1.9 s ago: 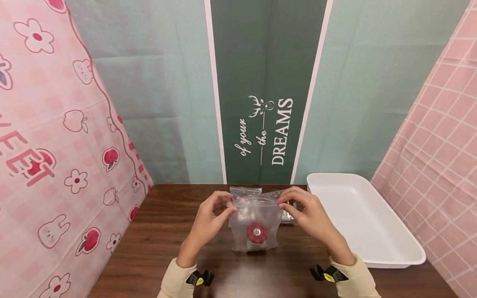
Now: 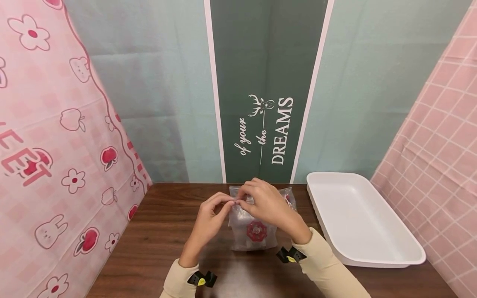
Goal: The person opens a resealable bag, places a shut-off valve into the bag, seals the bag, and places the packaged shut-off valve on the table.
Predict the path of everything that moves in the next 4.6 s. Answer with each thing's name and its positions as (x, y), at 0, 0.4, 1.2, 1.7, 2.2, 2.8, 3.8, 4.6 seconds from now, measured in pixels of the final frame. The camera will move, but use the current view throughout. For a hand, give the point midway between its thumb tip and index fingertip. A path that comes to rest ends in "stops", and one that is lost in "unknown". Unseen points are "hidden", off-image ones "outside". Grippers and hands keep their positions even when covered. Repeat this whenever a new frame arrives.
left hand: (239, 204) (239, 205) (238, 204) (239, 204) (239, 203) (247, 205) (245, 205) (255, 205)
right hand: (242, 204) (242, 204) (242, 203) (243, 203) (246, 203) (250, 204) (253, 205) (257, 206)

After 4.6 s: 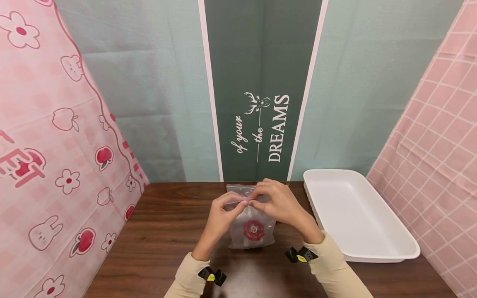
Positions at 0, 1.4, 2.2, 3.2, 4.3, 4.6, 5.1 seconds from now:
clear zip bag with red-handled valve: (250, 223) (247, 223) (246, 222) (242, 222) (240, 222) stops

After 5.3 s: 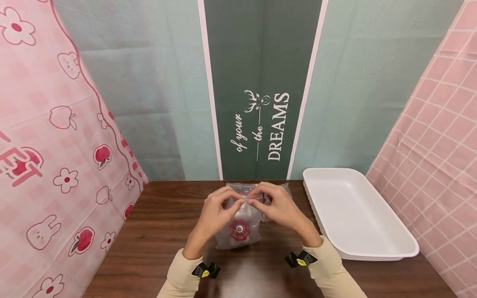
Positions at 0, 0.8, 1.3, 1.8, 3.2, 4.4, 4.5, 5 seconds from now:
left hand: (248, 203) (247, 202) (245, 202) (246, 203) (237, 223) (236, 226) (237, 228) (237, 230)
right hand: (252, 203) (255, 202) (260, 202) (262, 202) (265, 197) (245, 234) stops

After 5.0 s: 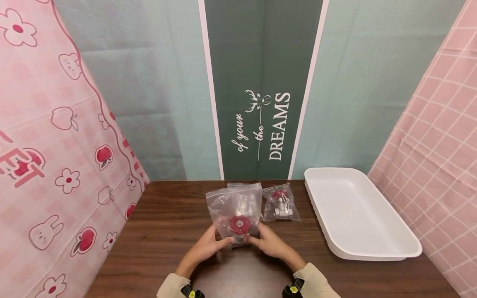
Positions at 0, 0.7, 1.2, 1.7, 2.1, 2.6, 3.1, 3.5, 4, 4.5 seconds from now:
clear zip bag with red-handled valve: (236, 216) (235, 215) (229, 213) (220, 207) (214, 203) (208, 200) stops
left hand: (238, 230) (236, 225) (229, 224) (217, 219) (213, 213) (207, 208) (204, 205) (205, 205) (205, 206) (201, 209)
right hand: (247, 233) (245, 233) (239, 230) (229, 225) (225, 219) (221, 220) (216, 217) (218, 215) stops

